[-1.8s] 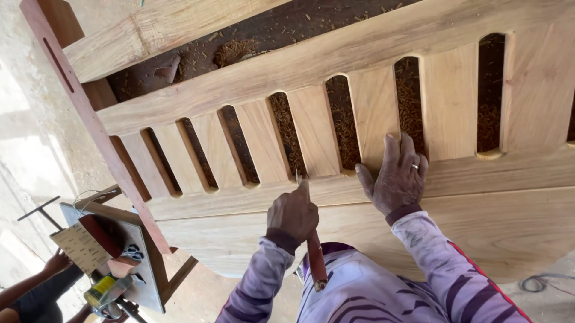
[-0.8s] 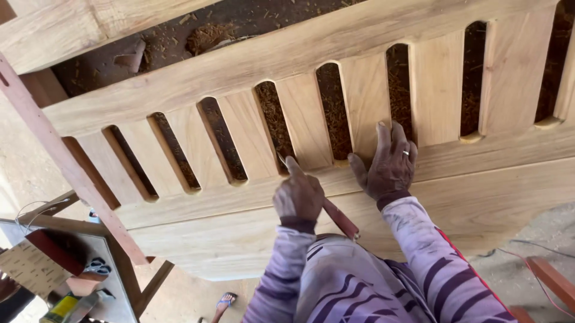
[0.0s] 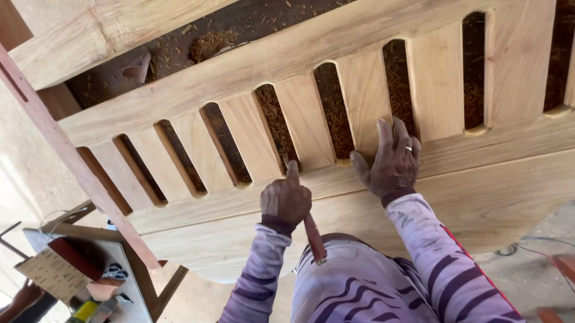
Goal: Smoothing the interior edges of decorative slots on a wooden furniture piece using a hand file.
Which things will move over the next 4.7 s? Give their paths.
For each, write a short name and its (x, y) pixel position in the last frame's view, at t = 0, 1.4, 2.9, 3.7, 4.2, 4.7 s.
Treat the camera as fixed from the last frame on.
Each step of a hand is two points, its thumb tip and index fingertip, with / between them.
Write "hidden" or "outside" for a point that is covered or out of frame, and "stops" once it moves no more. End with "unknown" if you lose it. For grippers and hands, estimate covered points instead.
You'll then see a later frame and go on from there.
red sandpaper-wrapped hand file: (309, 224) (283, 238) (272, 207) (300, 209) (303, 200) (294, 213)
left hand: (303, 187)/(291, 161) (287, 199)/(286, 171) (286, 187)/(280, 188) (301, 183)/(294, 186) (303, 174)/(295, 182) (301, 182)/(294, 185)

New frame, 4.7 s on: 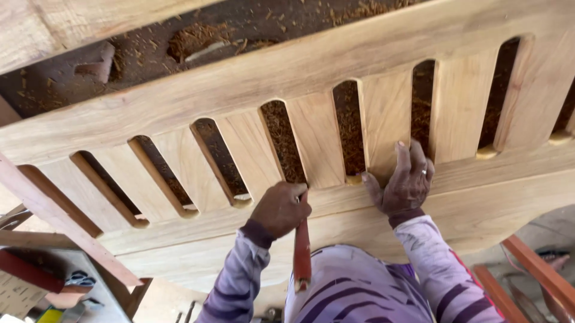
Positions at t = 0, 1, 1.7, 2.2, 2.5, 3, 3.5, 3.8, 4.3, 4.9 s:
red sandpaper-wrapped hand file: (302, 238) (300, 235) (307, 228) (296, 243) (301, 240) (320, 262) (311, 260) (287, 249) (295, 232) (290, 230)
left hand: (308, 204)/(299, 205) (306, 203)/(296, 202) (309, 195)/(295, 198) (305, 210)/(300, 204) (306, 205)/(297, 205) (311, 221)/(300, 196) (307, 218)/(302, 196) (296, 212)/(289, 210) (297, 201)/(291, 200) (294, 199)/(289, 201)

